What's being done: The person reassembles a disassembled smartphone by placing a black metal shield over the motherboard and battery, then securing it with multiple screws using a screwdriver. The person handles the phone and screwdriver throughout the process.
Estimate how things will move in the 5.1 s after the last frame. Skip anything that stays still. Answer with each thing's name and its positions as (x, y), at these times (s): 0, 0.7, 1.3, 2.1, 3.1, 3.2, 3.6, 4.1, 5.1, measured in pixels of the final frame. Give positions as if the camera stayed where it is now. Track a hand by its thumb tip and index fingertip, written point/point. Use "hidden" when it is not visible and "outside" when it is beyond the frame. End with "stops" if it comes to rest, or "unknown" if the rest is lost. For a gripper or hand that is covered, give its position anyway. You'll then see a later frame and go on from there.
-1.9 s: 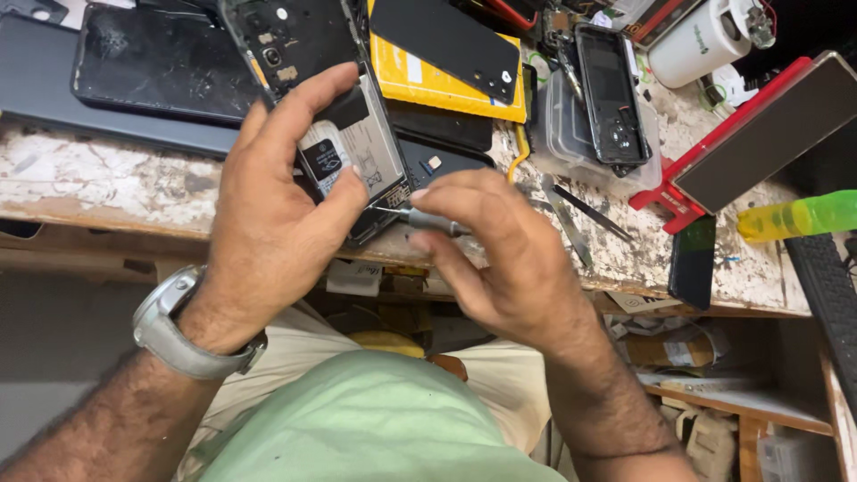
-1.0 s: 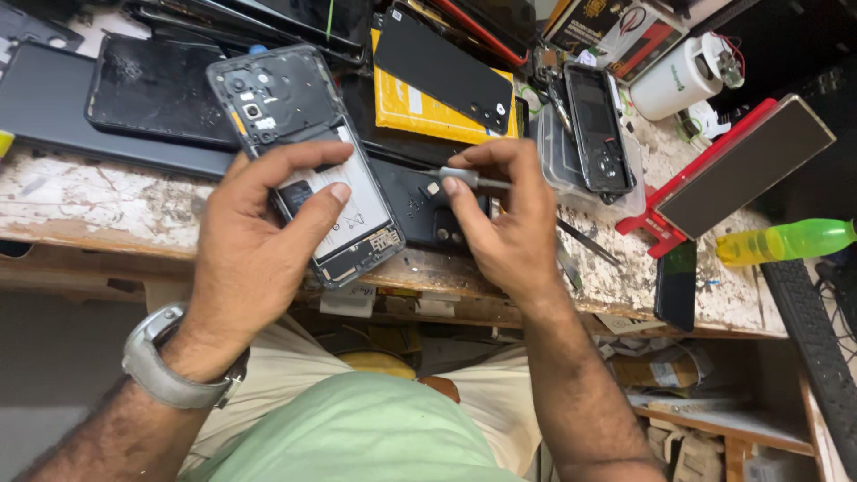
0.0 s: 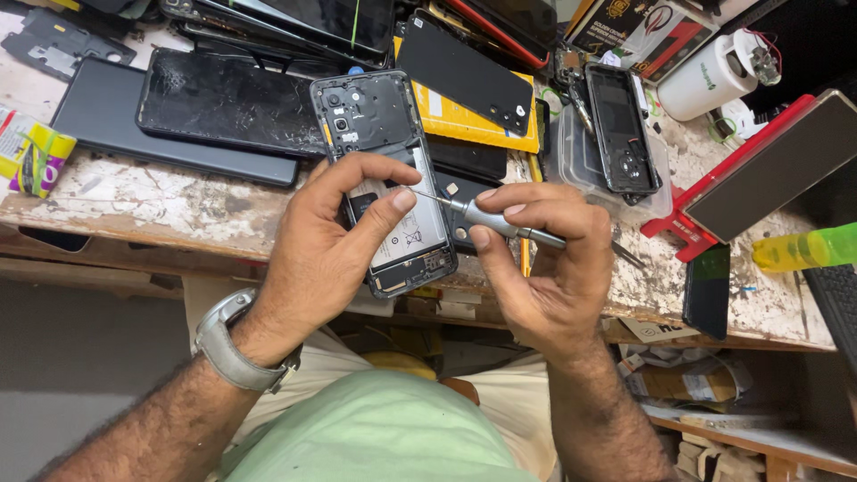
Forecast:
opened smartphone with exposed battery: (383, 182) (399, 190) (394, 176) (358, 117) (357, 111) (360, 113) (356, 114) (349, 108) (297, 138)
silver precision screwdriver: (490, 220) (486, 216) (517, 209) (460, 246) (464, 238) (462, 236) (459, 235) (460, 240) (506, 199)
left hand: (408, 199)/(410, 184) (410, 191)/(419, 187) (405, 191)/(412, 142) (377, 177)/(366, 70) (377, 182)/(365, 76) (377, 180)/(365, 78) (373, 181)/(360, 83) (372, 180)/(356, 76) (329, 180)/(297, 101)
right hand: (479, 232)/(523, 213) (475, 229)/(516, 218) (499, 224)/(551, 210) (456, 259)/(486, 248) (456, 240)/(465, 202) (458, 251)/(459, 220) (461, 253)/(461, 220) (451, 248)/(469, 210) (500, 206)/(524, 186)

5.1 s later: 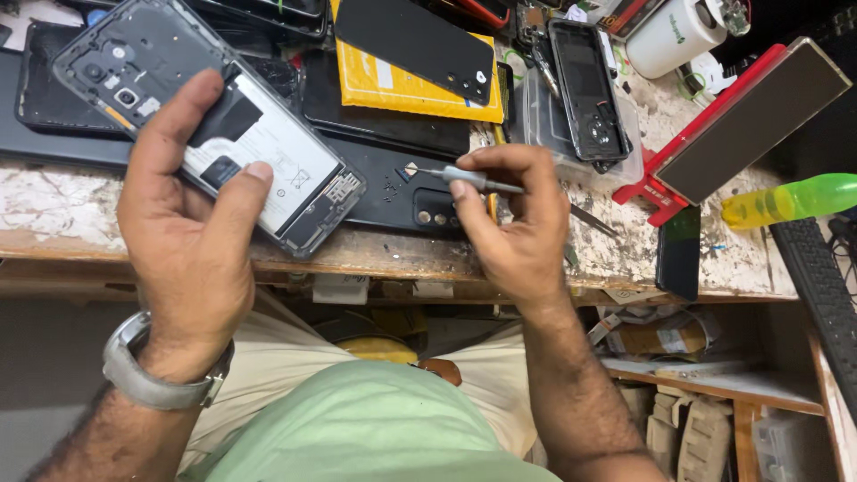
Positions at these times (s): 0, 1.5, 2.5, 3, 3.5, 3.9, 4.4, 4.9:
opened smartphone with exposed battery: (214, 123) (350, 164) (352, 168) (263, 71) (276, 80) (288, 85) (277, 76) (278, 83)
silver precision screwdriver: (466, 177) (461, 214) (460, 217) (443, 228) (420, 220) (417, 218) (403, 212) (416, 207)
left hand: (261, 170)/(208, 79) (373, 191)/(377, 183) (369, 190)/(381, 180) (316, 157)/(277, 40) (322, 166)/(290, 49) (328, 171)/(303, 50) (321, 162)/(288, 39) (314, 173)/(278, 49)
right hand: (461, 184)/(484, 161) (453, 228)/(500, 212) (451, 228)/(500, 218) (443, 239)/(480, 229) (420, 233)/(451, 226) (419, 229)/(433, 199) (411, 232)/(415, 199) (409, 217)/(414, 166)

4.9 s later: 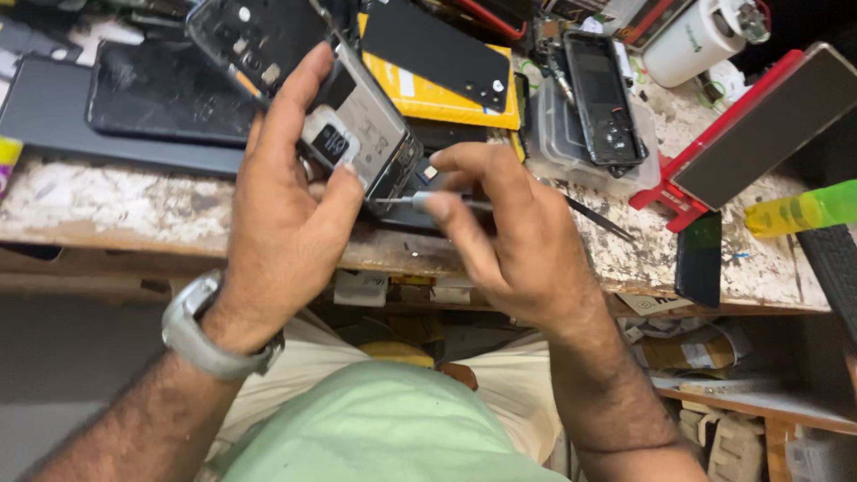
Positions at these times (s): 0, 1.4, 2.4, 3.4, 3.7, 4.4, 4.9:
opened smartphone with exposed battery: (311, 88) (312, 79) (286, 154) (319, 165) (327, 163) (326, 161) (292, 100)
silver precision screwdriver: (434, 201) (425, 196) (465, 178) (466, 166) (448, 163) (431, 170) (470, 209)
left hand: (341, 171)/(312, 58) (346, 156)/(318, 46) (316, 172)/(318, 138) (345, 172)/(351, 155) (357, 172)/(361, 147) (350, 166)/(358, 152) (327, 163)/(294, 63)
right hand: (427, 212)/(433, 161) (418, 210)/(426, 177) (456, 185)/(472, 154) (454, 172)/(480, 146) (435, 176)/(472, 151) (420, 180)/(453, 153) (460, 218)/(496, 197)

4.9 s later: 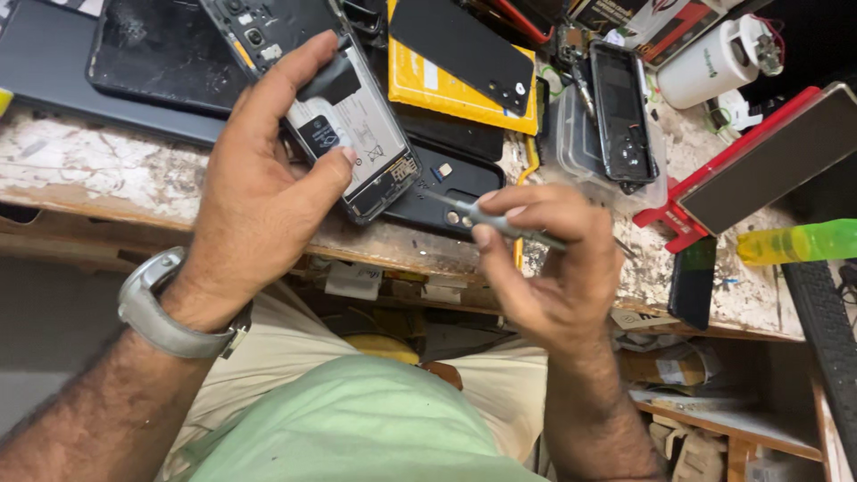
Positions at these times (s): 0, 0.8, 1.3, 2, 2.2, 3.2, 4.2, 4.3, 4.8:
opened smartphone with exposed battery: (319, 86) (334, 92) (338, 89) (344, 90) (343, 90) (352, 62) (233, 81) stops
silver precision screwdriver: (493, 220) (452, 227) (455, 223) (454, 219) (459, 225) (473, 203) hidden hidden hidden
left hand: (347, 156)/(325, 47) (357, 162)/(343, 57) (365, 165)/(359, 57) (374, 160)/(362, 55) (372, 162)/(364, 49) (379, 137)/(368, 18) (288, 153)/(218, 52) stops
right hand: (480, 227)/(523, 211) (446, 238)/(473, 230) (445, 233)/(464, 201) (458, 235)/(458, 196) (462, 239)/(466, 190) (459, 216)/(486, 186) (460, 197)/(411, 156) (462, 195)/(411, 152) (481, 195)/(444, 167)

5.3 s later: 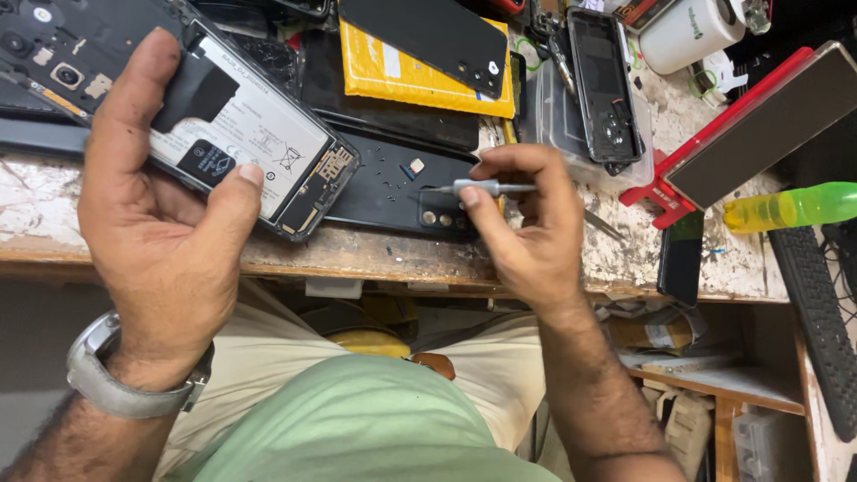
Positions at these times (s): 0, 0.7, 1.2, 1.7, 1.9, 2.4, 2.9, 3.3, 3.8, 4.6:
opened smartphone with exposed battery: (171, 96) (262, 109) (280, 117) (284, 122) (283, 123) (283, 123) (285, 124) (250, 108) stops
silver precision screwdriver: (477, 187) (471, 155) (433, 148) (436, 152) (432, 157) (432, 158) (446, 165) (444, 216) (426, 215) (402, 219)
left hand: (247, 169)/(161, 66) (322, 160)/(320, 128) (326, 162)/(331, 143) (330, 161)/(330, 146) (330, 163)/(330, 148) (326, 160)/(326, 147) (323, 165)/(317, 112) (299, 172)/(274, 83) (299, 173)/(274, 73) (300, 176)/(271, 75)
right hand: (469, 191)/(492, 159) (473, 164)/(505, 138) (437, 154)/(462, 122) (434, 165)/(465, 128) (429, 170)/(460, 144) (428, 176)/(463, 150) (442, 183)/(479, 165) (445, 229)/(470, 209) (431, 224)/(448, 212) (412, 228)/(407, 184)

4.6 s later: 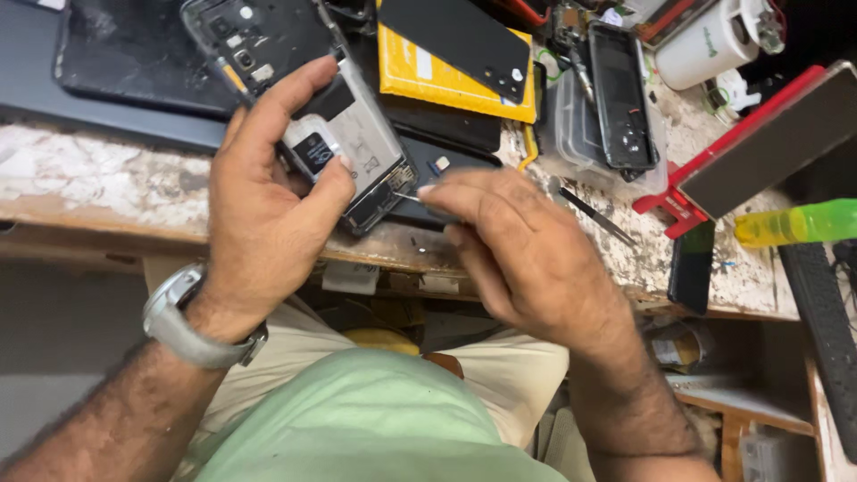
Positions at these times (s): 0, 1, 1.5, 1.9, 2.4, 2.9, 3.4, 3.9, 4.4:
opened smartphone with exposed battery: (303, 102) (292, 96) (289, 89) (261, 87) (289, 100) (320, 109) stops
silver precision screwdriver: (439, 205) (447, 198) (448, 191) (484, 171) (490, 162) (449, 138) (447, 145) (447, 155) (457, 156)
left hand: (344, 164)/(328, 70) (335, 158)/(313, 73) (334, 154)/(306, 62) (306, 147)/(283, 63) (340, 142)/(338, 110) (358, 144)/(365, 116) (356, 144)/(356, 131) (356, 147)/(354, 132) (358, 151)/(360, 127)
right hand: (447, 214)/(447, 172) (434, 204)/(436, 168) (448, 203)/(468, 172) (480, 175)/(501, 153) (489, 162)/(513, 142) (467, 132)/(493, 108) (457, 144)/(493, 118) (447, 168)/(484, 142) (455, 173)/(499, 149)

